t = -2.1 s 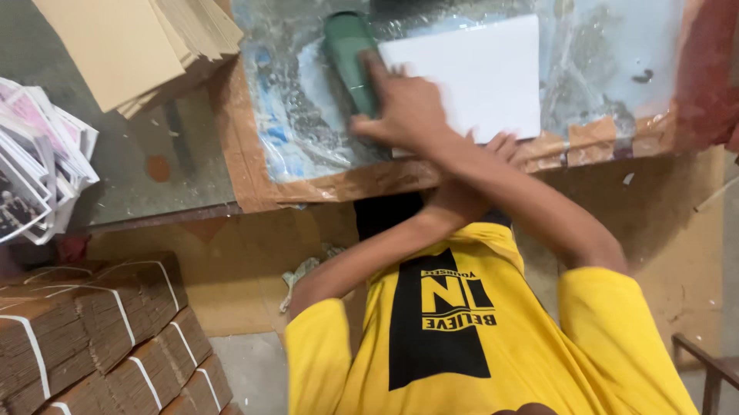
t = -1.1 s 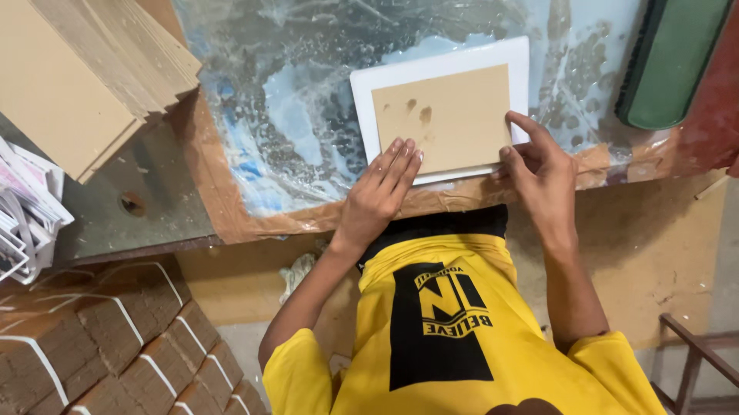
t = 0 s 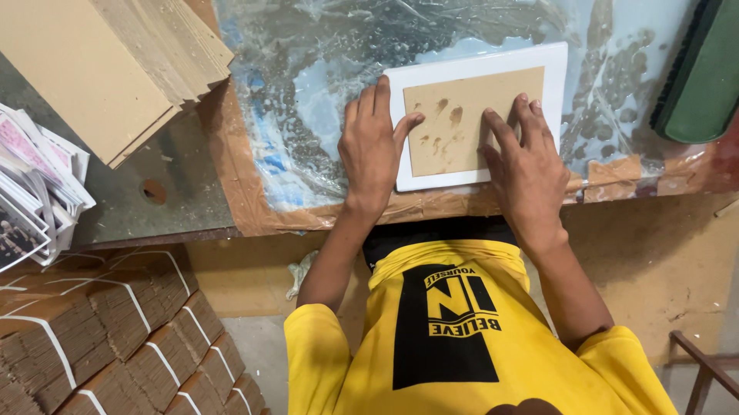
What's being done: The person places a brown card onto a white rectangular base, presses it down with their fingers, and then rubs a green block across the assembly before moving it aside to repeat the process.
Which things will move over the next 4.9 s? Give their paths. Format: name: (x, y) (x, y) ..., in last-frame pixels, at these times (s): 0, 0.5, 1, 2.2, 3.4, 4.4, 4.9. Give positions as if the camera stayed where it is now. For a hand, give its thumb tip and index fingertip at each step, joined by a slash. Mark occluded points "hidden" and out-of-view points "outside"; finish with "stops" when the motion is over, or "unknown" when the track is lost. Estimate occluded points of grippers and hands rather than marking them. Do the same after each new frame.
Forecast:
green block brush: (702, 67) (702, 67) (702, 67) (702, 67) (493, 109) (711, 33) (715, 79)
brown card: (473, 122) (473, 125) (476, 122) outside hidden hidden hidden
white paper sheet: (475, 118) (475, 122) (479, 121) outside hidden hidden (431, 15)
left hand: (422, 119)/(383, 78) (413, 113)/(382, 87) (399, 85)/(393, 79) (416, 5)/outside (407, 157)/(398, 80) (172, 79)/(60, 69) (191, 114)/(152, 96)
right hand: (485, 151)/(490, 114) (485, 152)/(491, 116) (485, 149)/(492, 112) outside (473, 139)/(516, 60) (642, 100)/(702, 48) (529, 149)/(542, 116)

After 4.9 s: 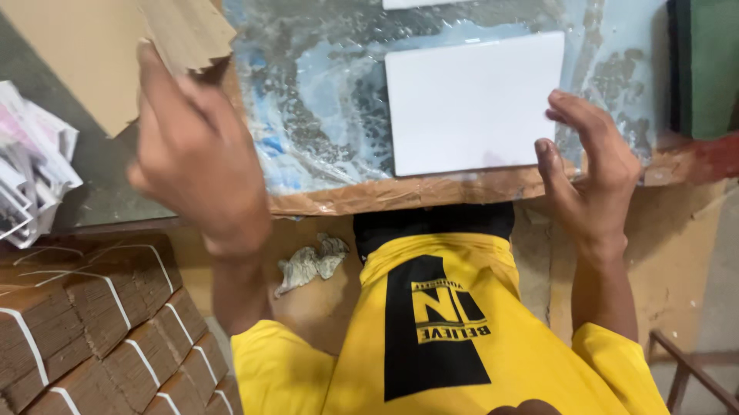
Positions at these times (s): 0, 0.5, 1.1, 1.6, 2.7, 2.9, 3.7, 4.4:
green block brush: (707, 63) (707, 63) (707, 63) (707, 63) (707, 63) (707, 63) (707, 63) (700, 35)
brown card: (75, 52) (481, 115) (488, 117) (487, 114) (492, 121) (502, 120) outside outside
white paper sheet: (475, 104) (475, 104) (475, 104) (490, 106) (499, 119) (504, 117) outside outside
left hand: (216, 80)/(179, 59) (419, 174)/(439, 152) (431, 128)/(415, 83) (438, 112)/(409, 76) (422, 92)/(412, 83) (449, 136)/(431, 69) outside (412, 121)/(405, 32)
right hand: (543, 134)/(557, 101) (540, 154)/(557, 126) (513, 132)/(536, 102) (480, 149)/(497, 103) (485, 148)/(508, 107) (504, 140)/(540, 95) outside (646, 76)/(726, 5)

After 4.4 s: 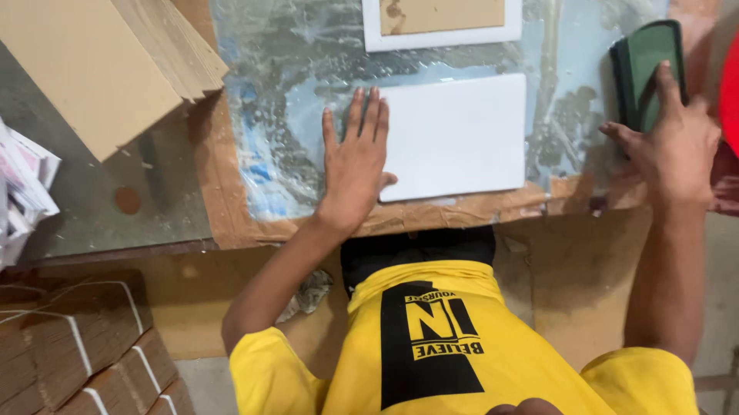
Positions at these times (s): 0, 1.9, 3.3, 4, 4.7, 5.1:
green block brush: (650, 90) hidden (641, 135) stops
brown card: hidden hidden (450, 159) (457, 166) (464, 170) (459, 163)
white paper sheet: (450, 137) (450, 137) (450, 137) (455, 161) stops
left hand: (394, 175)/(381, 97) (187, 141)/(135, 121) (406, 162)/(372, 121) (408, 157)/(377, 128) (410, 157)/(387, 132) (394, 146)/(382, 141)
right hand: (608, 126)/(668, 66) (562, 174)/(578, 149) (456, 185)/(460, 146) stops

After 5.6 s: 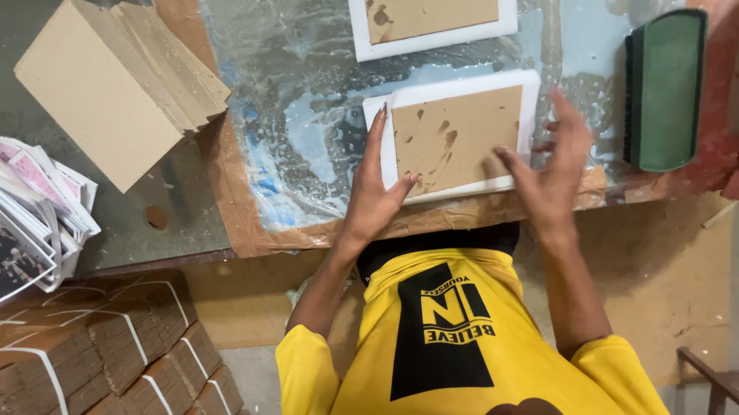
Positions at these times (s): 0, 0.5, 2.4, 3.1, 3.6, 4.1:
green block brush: (666, 90) (666, 90) (655, 128) (615, 151) (651, 98) (594, 63)
brown card: (456, 141) (443, 48) (401, 21) stops
white paper sheet: (460, 138) (447, 49) (409, 40) stops
left hand: (414, 174)/(382, 105) (392, 84)/(358, 12) (383, 186)/(365, 119) stops
right hand: (497, 154)/(548, 98) (502, 54)/outside (629, 119)/(693, 108) (583, 155)/(655, 154) (611, 73)/(679, 53) (583, 51)/(623, 24)

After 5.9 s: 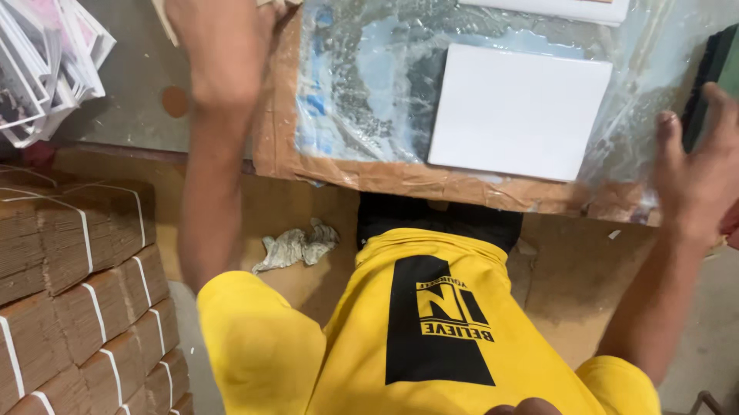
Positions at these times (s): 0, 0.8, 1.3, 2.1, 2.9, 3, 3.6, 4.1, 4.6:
stained brown card: hidden (530, 127) (521, 136) outside stops
white paper sheet: (520, 112) (520, 112) (520, 112) (520, 112) (520, 112) (520, 112) (520, 112) (520, 112) (529, 127)
left hand: (281, 6)/outside (449, 181)/(471, 162) (451, 181)/(468, 169) (367, 135)/(367, 105) (458, 182)/(453, 138) (451, 173)/(442, 128) (459, 138)/(444, 87) (461, 134)/(442, 90) (463, 136)/(448, 100)
right hand: (665, 122)/(713, 102) (572, 178)/(584, 145) (557, 178)/(559, 156) (579, 167)/(588, 144) (556, 191)/(589, 158) (556, 180)/(584, 148) (495, 170)/(503, 134) stops

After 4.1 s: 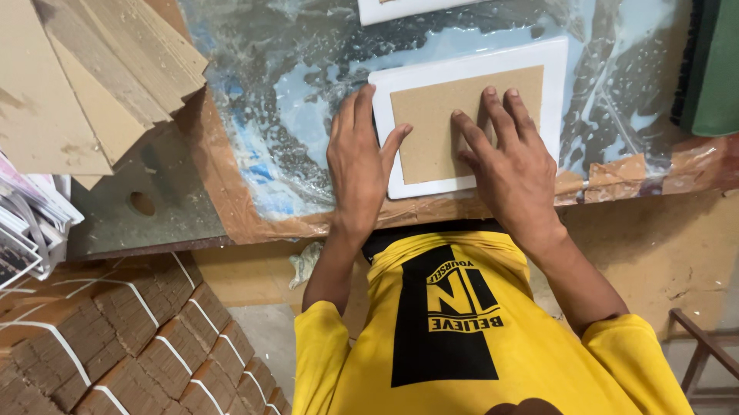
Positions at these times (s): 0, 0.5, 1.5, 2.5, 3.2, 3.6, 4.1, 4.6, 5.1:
green block brush: (710, 60) (710, 60) (710, 60) (710, 60) (710, 60) (710, 60) outside (341, 92) (310, 61)
clean brown card: (466, 124) (471, 127) (473, 130) (475, 130) outside outside outside stops
white paper sheet: (468, 118) (472, 120) (477, 121) (475, 125) outside outside outside stops
left hand: (408, 128)/(368, 85) (411, 130)/(379, 95) (402, 189)/(412, 174) (417, 162)/(392, 112) outside outside (396, 153)/(382, 60) (417, 157)/(414, 123) (429, 153)/(416, 116)
right hand: (465, 157)/(459, 115) (468, 158)/(461, 117) (468, 151)/(462, 112) (476, 158)/(479, 114) (590, 150)/(612, 110) (600, 158)/(623, 118) (723, 42)/outside (396, 141)/(354, 106) (364, 90)/(305, 68)

